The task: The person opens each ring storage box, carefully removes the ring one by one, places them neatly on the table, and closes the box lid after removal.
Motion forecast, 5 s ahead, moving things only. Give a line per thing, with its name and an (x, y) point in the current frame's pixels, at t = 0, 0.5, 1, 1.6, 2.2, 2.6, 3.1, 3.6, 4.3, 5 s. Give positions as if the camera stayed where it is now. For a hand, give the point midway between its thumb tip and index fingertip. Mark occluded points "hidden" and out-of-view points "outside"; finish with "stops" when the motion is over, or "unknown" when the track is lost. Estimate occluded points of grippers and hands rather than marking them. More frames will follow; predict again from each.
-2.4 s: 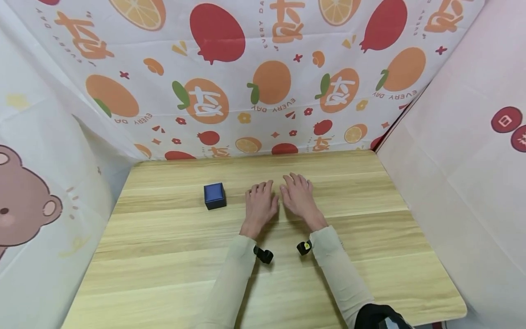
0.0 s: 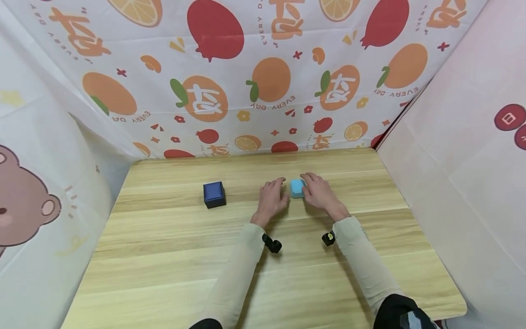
left hand: (273, 187) (275, 189) (278, 190) (280, 188) (283, 187) stops

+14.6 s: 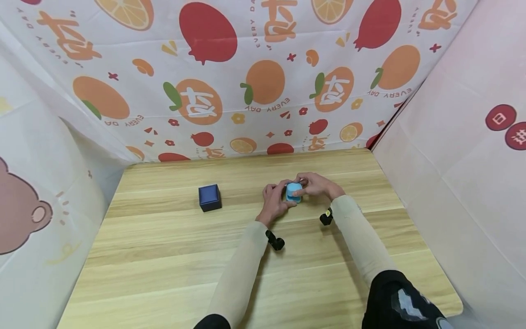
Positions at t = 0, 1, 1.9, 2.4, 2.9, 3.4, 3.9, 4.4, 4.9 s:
right hand: (279, 191) (280, 189) (280, 187) (280, 186) (279, 185) (279, 184) (280, 182) stops

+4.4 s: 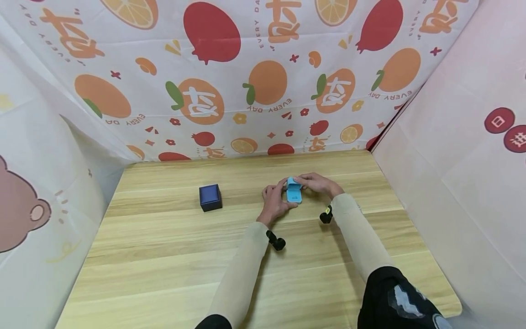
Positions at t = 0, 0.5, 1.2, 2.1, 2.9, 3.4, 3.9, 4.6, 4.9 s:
right hand: (280, 179) (280, 179) (284, 175) (288, 178) (287, 189) (286, 192) (285, 195) stops

